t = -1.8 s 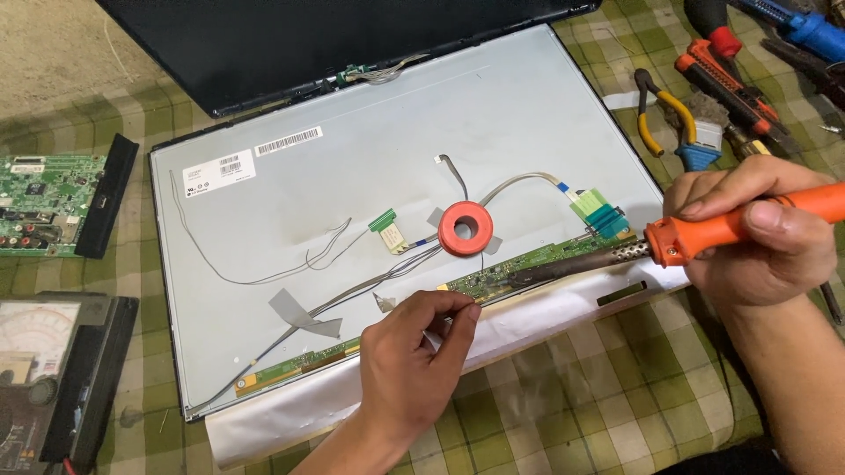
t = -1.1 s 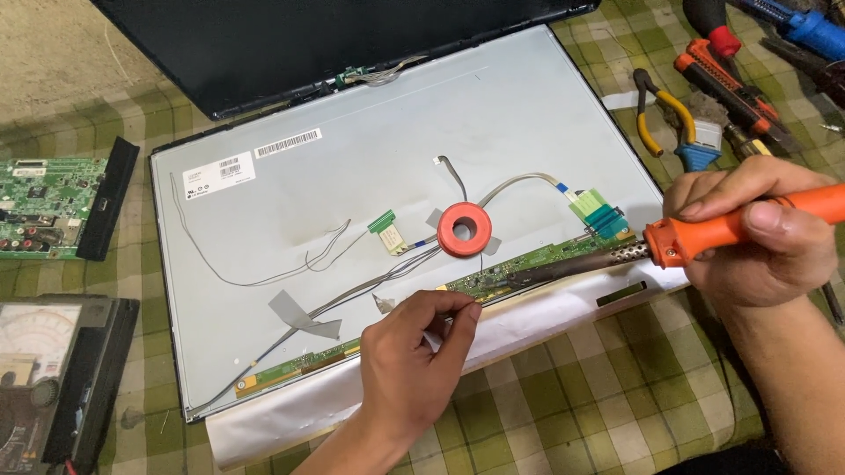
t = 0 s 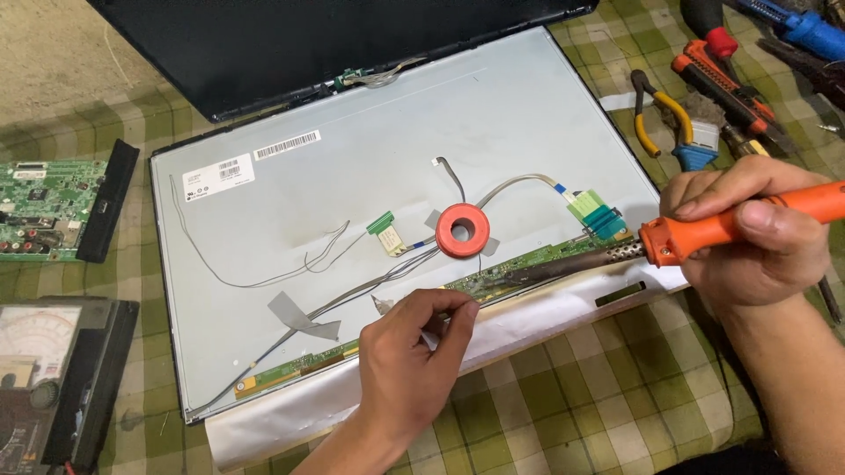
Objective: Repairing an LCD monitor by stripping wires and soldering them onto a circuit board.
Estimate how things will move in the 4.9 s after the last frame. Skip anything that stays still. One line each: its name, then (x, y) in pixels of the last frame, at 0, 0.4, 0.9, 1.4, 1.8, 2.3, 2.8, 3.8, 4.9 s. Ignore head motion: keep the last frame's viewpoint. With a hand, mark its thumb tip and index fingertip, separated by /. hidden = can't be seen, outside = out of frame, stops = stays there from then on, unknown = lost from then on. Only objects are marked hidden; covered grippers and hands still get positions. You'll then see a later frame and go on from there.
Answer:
orange soldering iron: (671, 241) (672, 240) (672, 240) (672, 235) (765, 178) outside (790, 68) (677, 178) (679, 133)
silver foil cover flap: (487, 338) (487, 338) (487, 338) (487, 338) (487, 338) (487, 338) (487, 338) (539, 316) (472, 317)
left hand: (467, 307)/(467, 307) (468, 307)/(468, 308) (468, 306)/(468, 306) (468, 306)/(468, 306) (462, 313)/(457, 306) (454, 287)/(451, 278) (483, 252)/(481, 252) (512, 292)/(520, 303) (412, 237)/(413, 237)
right hand: (744, 217)/(695, 210) (746, 216)/(696, 213) (746, 220)/(694, 214) (741, 212)/(695, 208) outside/(804, 159) outside (787, 111)/(798, 64) (725, 187)/(697, 177) (692, 195)/(675, 156)

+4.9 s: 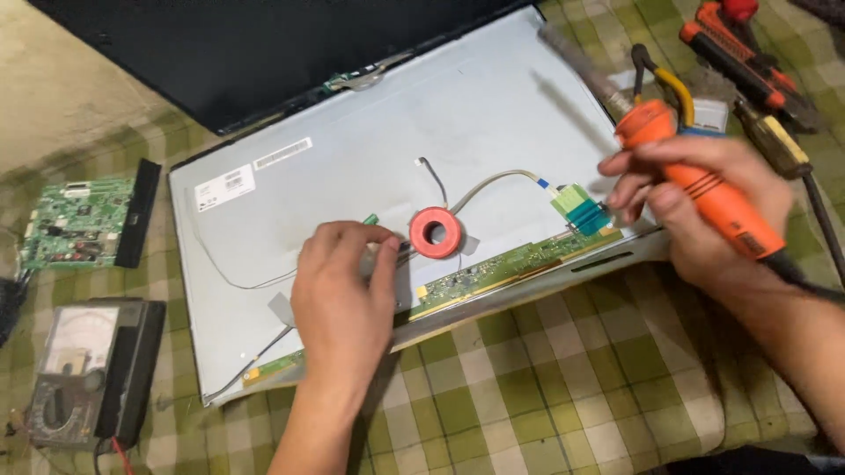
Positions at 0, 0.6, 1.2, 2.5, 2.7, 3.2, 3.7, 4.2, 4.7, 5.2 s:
orange soldering iron: (647, 129) (659, 121) (613, 181) (579, 221) (639, 230) (708, 215) (695, 260) (679, 255) stops
red solder wire spool: (436, 232) (436, 232) (438, 251) hidden hidden hidden hidden hidden hidden hidden
silver foil cover flap: (442, 319) (442, 319) (442, 319) (463, 347) (481, 330) (495, 330) (501, 322) stops
left hand: (388, 243)/(390, 242) (317, 253)/(306, 194) (445, 271)/(429, 230) (475, 294)/(483, 279) (470, 295)/(480, 288) (475, 312)/(466, 329) (485, 307)/(481, 313) stops
right hand: (660, 196)/(647, 153) (651, 176)/(651, 143) (599, 247)/(586, 211) (572, 270)/(561, 237) (655, 241)/(642, 238) (777, 214)/(749, 206) (762, 253)/(734, 247) (739, 238)/(712, 238) (743, 243)/(714, 241) (741, 246)/(711, 238)

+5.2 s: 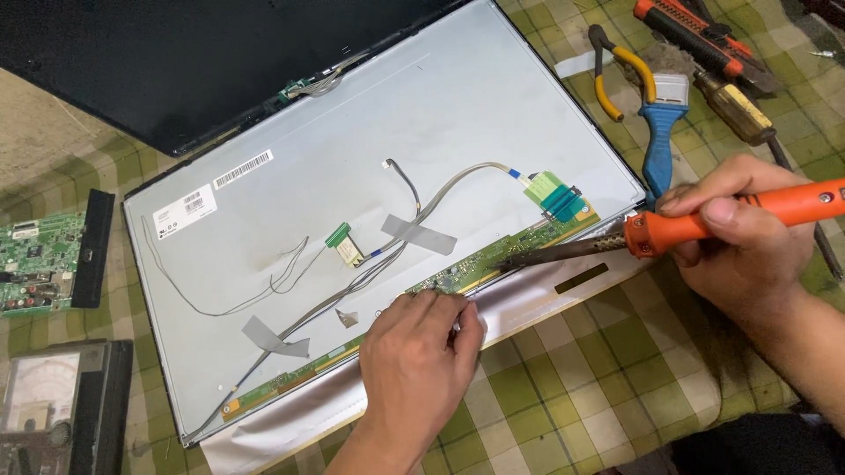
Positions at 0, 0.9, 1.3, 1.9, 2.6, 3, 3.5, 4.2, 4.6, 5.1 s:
orange soldering iron: (652, 234) (653, 234) (658, 230) (652, 235) (654, 232) (653, 234) (651, 234) (653, 231) (651, 231) outside
left hand: (466, 304)/(464, 312) (469, 303)/(466, 311) (466, 300)/(465, 305) (468, 300)/(465, 308) (467, 301)/(467, 308) (468, 299)/(468, 306) (464, 298)/(464, 304) (468, 300)/(469, 303) (466, 297)/(466, 304) (535, 368)/(522, 366)
right hand: (711, 214)/(681, 210) (709, 215)/(680, 211) (721, 210)/(691, 212) (707, 215)/(679, 213) (714, 206)/(684, 213) (710, 212)/(677, 213) (708, 210)/(679, 213) (709, 208)/(677, 209) (713, 204)/(683, 208) outside

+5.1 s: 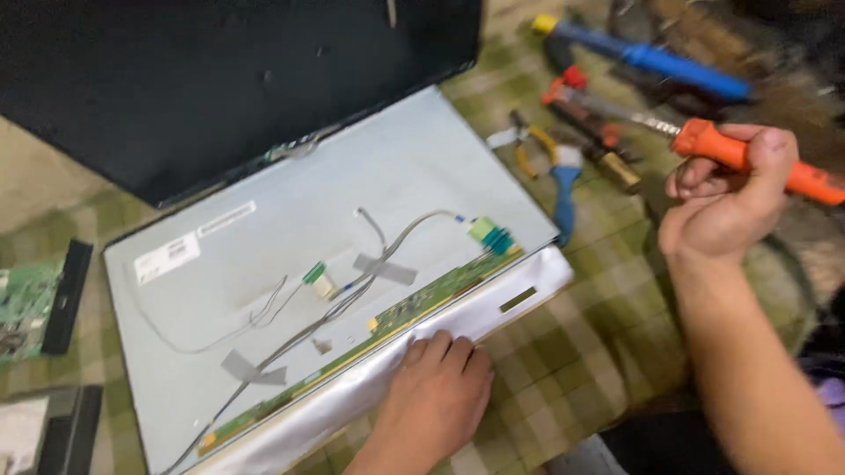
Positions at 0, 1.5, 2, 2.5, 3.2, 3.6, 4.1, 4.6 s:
orange soldering iron: (700, 140) hidden hidden hidden (437, 256) (442, 258) stops
silver foil cover flap: (393, 363) (393, 363) (393, 363) (393, 363) (343, 402) (339, 404) (450, 336) (450, 336)
left hand: (484, 374)/(474, 373) (328, 285)/(321, 284) (324, 287)/(324, 289) (313, 276)/(320, 279) (431, 307)/(431, 307) stops

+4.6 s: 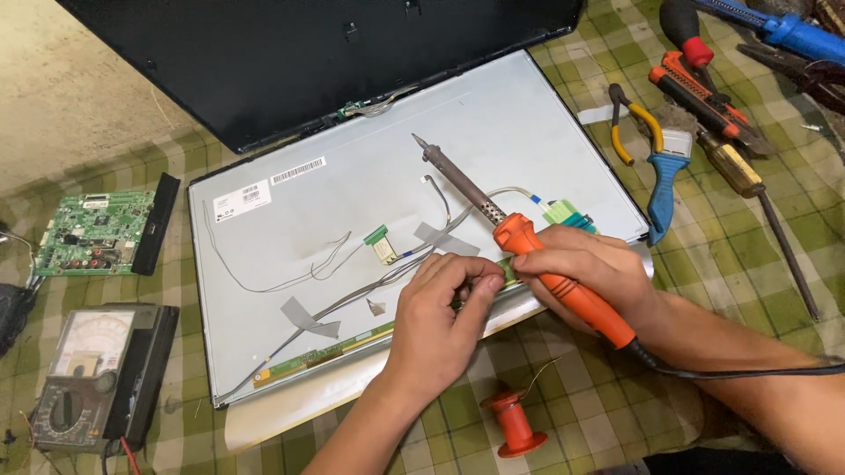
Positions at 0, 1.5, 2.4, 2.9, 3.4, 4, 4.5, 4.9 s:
orange soldering iron: (518, 236) (677, 216) (661, 254) (650, 260) (648, 259) (661, 250) stops
right hand: (523, 276)/(521, 260) (736, 207)/(710, 206) (711, 236)/(687, 238) (697, 243)/(674, 240) (698, 244)/(673, 243) (713, 233)/(693, 235) stops

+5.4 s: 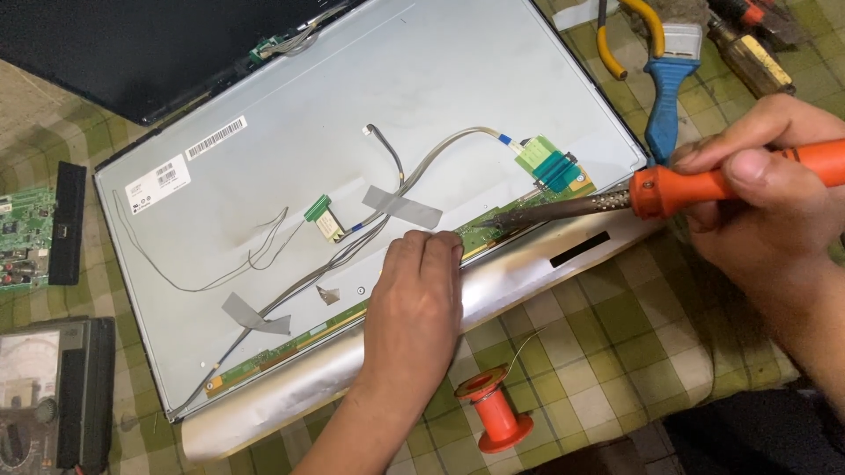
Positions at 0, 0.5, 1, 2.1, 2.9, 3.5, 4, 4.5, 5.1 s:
orange soldering iron: (663, 191) (649, 206) (645, 207) (649, 208) (653, 204) (654, 202) (655, 200) (656, 198) (661, 194)
left hand: (450, 250)/(453, 241) (449, 256)/(454, 242) (448, 256)/(453, 240) (441, 268)/(454, 241) stops
right hand: (737, 166)/(700, 167) (717, 180)/(683, 180) (712, 179)/(678, 180) (723, 180)/(687, 182) (727, 178)/(689, 178) (731, 174)/(693, 177) (730, 170)/(693, 172) (730, 173)/(693, 172) (737, 165)/(694, 170)

